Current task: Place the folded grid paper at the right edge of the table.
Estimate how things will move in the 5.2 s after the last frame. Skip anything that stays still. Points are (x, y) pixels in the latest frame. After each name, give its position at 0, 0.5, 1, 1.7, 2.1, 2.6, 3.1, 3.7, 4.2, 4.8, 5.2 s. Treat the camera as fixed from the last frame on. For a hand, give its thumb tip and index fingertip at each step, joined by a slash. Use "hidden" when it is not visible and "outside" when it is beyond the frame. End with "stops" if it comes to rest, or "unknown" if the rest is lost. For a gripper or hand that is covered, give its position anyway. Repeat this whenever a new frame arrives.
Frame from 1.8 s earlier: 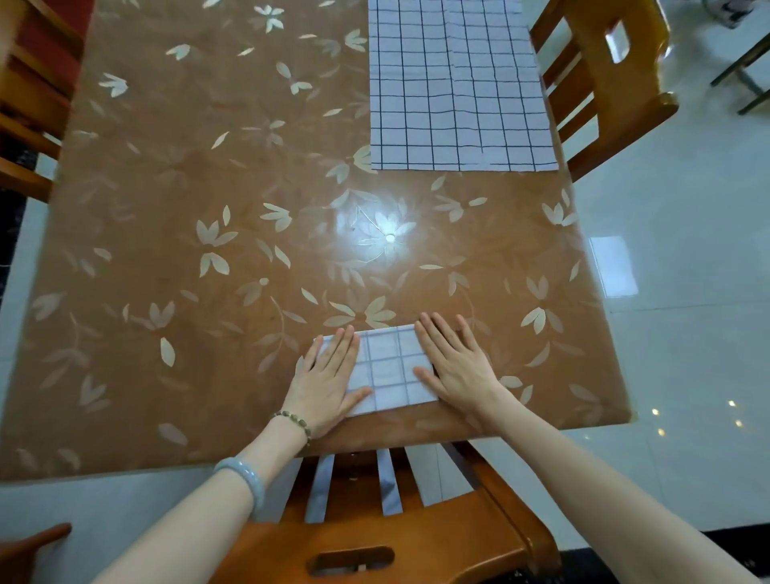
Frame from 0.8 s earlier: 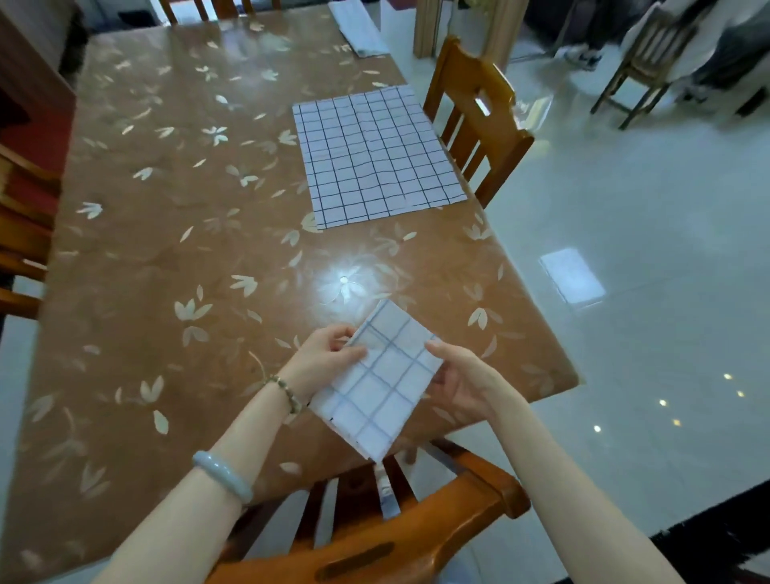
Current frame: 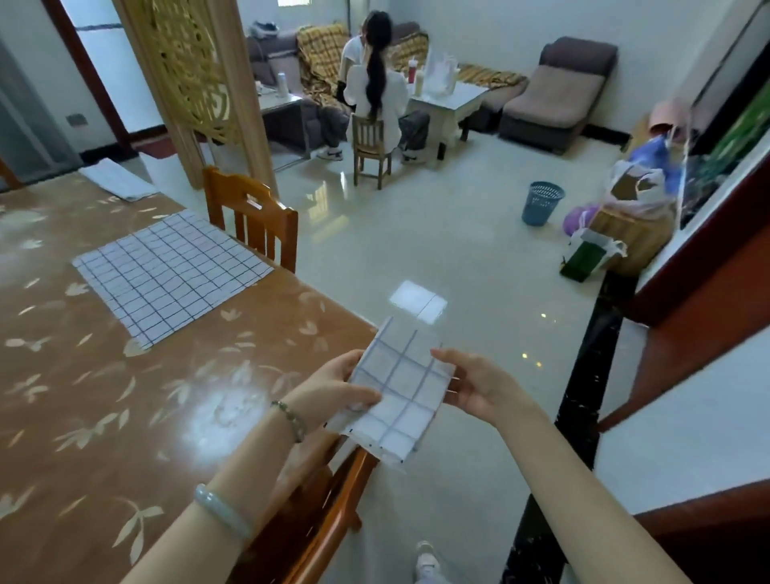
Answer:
white grid-patterned paper: (395, 388) (503, 330) (533, 276) (466, 199) (410, 177) (349, 142) (284, 131) (206, 124) (139, 126) (73, 148) (52, 172)
left hand: (381, 399)/(387, 363) (488, 349)/(472, 335) (495, 282)/(493, 281) (437, 206)/(430, 211) (387, 185)/(384, 188) (333, 148)/(334, 149) (269, 132)/(271, 132) (192, 124)/(193, 122) (132, 127)/(132, 133) (67, 145)/(73, 146) (50, 169)/(49, 167)
right hand: (426, 357)/(424, 355) (523, 317)/(521, 316) (557, 279)/(555, 277) (486, 199)/(486, 199) (427, 174)/(428, 173) (361, 138)/(361, 137) (295, 126)/(295, 128) (216, 115)/(217, 117) (141, 109)/(141, 109) (71, 129)/(73, 130) (45, 152)/(47, 156)

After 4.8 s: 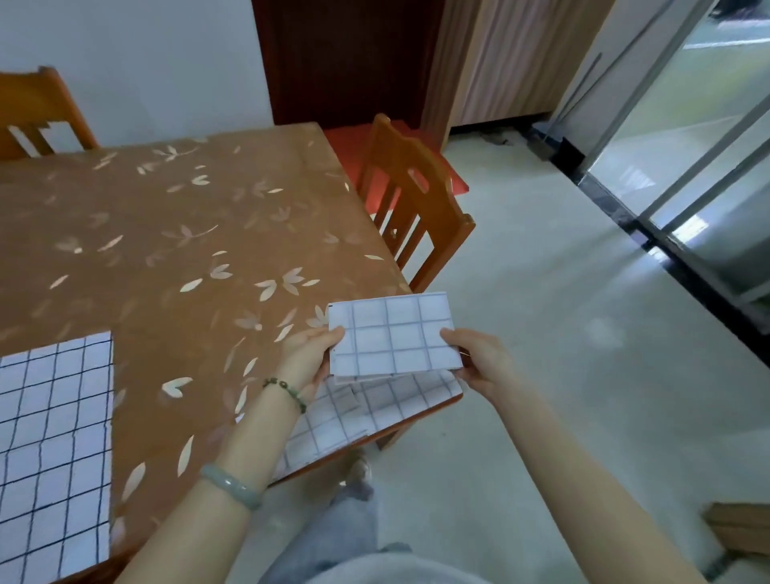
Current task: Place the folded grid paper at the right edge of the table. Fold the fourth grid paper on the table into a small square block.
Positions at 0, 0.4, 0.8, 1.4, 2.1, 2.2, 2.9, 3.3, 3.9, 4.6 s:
white grid-patterned paper: (392, 336) (378, 307) (380, 325) (378, 336) (372, 328) stops
left hand: (345, 330)/(343, 338) (335, 304)/(332, 303) (342, 322)/(336, 317) (341, 332)/(327, 332) (299, 319)/(176, 293) (274, 346)/(127, 332) outside unknown
right hand: (439, 335)/(439, 338) (415, 295)/(414, 298) (420, 315)/(420, 314) (418, 321)/(424, 321) (351, 292)/(310, 219) (328, 312)/(272, 240) outside outside outside outside

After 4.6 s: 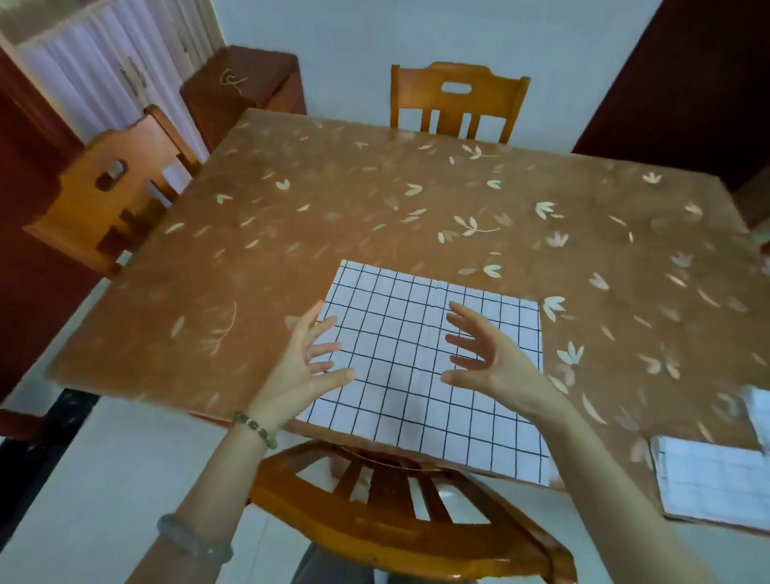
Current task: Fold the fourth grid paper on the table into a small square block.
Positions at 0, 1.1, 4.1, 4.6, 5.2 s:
left hand: (358, 370)/(326, 299) (358, 338)/(344, 311) unknown
right hand: (439, 378)/(447, 304) (425, 375)/(436, 335) (531, 414)/(529, 406) (532, 416)/(527, 408) (522, 342)/(520, 337)

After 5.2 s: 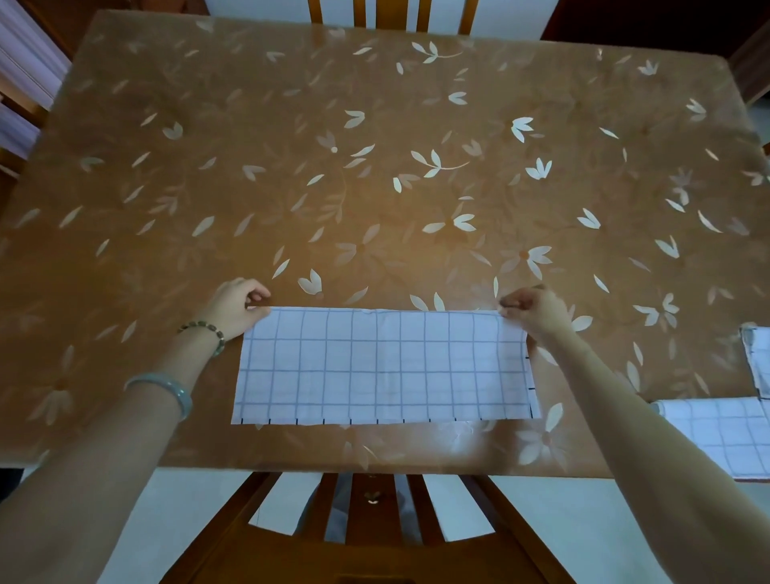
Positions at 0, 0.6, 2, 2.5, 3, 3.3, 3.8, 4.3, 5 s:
left hand: (268, 310)/(268, 299) (268, 310)/(262, 309) (325, 306)/(318, 275) (372, 334)/(362, 302) (312, 326)/(282, 298) (360, 324)/(346, 291) (299, 323)/(271, 297) (284, 339)/(244, 333) (259, 347)/(257, 347)
right hand: (504, 311)/(502, 305) (508, 305)/(510, 309) (449, 305)/(440, 288) (391, 328)/(404, 299) (489, 311)/(506, 286) (367, 327)/(372, 299) (478, 319)/(491, 290) (489, 318)/(494, 293) (400, 365)/(397, 321)

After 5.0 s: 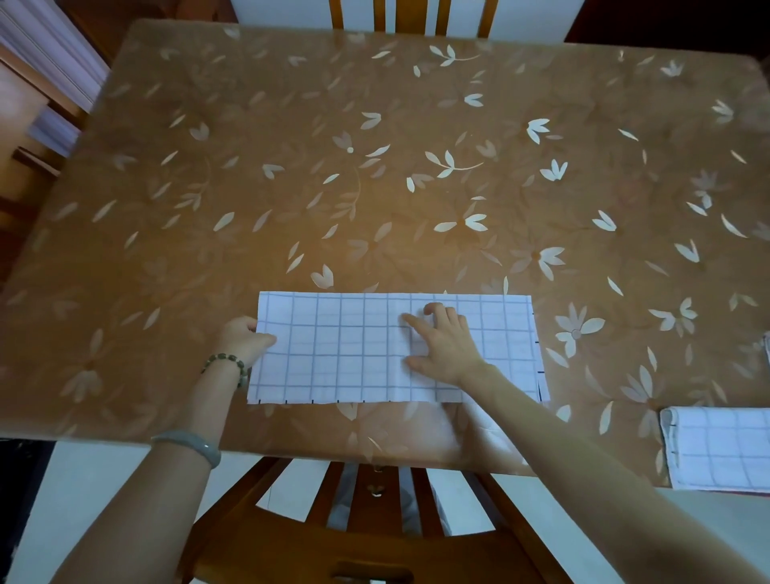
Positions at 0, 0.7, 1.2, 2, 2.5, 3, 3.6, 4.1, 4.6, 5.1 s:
white grid-patterned paper: (397, 347) (408, 344) (480, 351) (473, 348) (471, 349) (469, 349) (469, 349) (469, 349) (469, 349) (440, 348)
left hand: (271, 337)/(270, 337) (327, 299)/(344, 285) (462, 302)/(455, 308) (447, 339)/(423, 302) (440, 344)/(422, 306) (439, 346)/(423, 307) (438, 346)/(421, 302) (435, 372)/(422, 332) (423, 341)/(390, 310) (388, 331)/(372, 341)
right hand: (407, 360)/(406, 318) (398, 381)/(397, 310) (511, 298)/(503, 299) (534, 327)/(554, 337) (537, 328)/(539, 313) (436, 324)/(437, 306) (484, 333)/(494, 305) (473, 361)/(487, 334) (506, 363)/(524, 337) (480, 371)/(493, 345)

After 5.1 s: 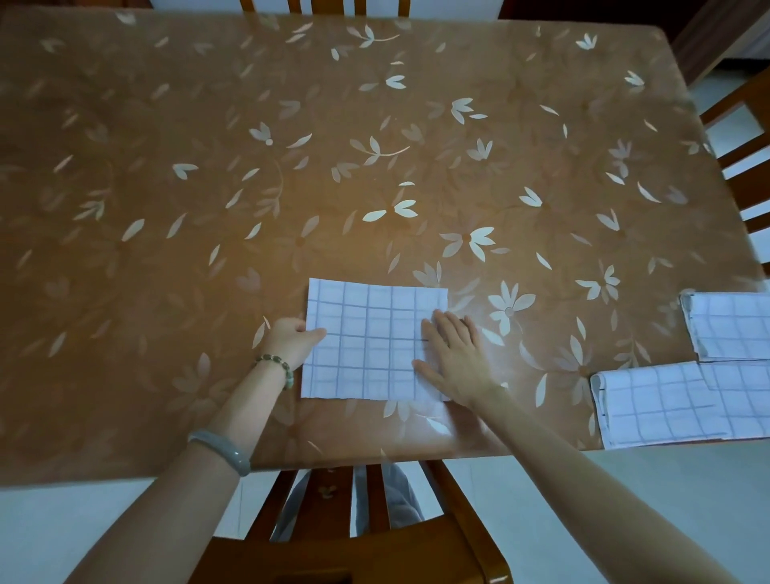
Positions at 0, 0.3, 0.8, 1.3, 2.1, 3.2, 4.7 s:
white grid-patterned paper: (377, 341) (316, 349) (312, 350) (337, 348) (355, 353) stops
left hand: (322, 330)/(304, 342) (261, 343)/(240, 356) (254, 343)/(234, 366) (306, 328)/(293, 344) (371, 341)/(361, 355) (357, 382)/(344, 305) (331, 382)/(328, 332)
right hand: (417, 360)/(431, 332) (363, 371)/(373, 340) (318, 369)/(318, 311) (326, 363)/(328, 302) (375, 301)/(379, 314) (371, 313)/(363, 301) (359, 327)/(359, 296)

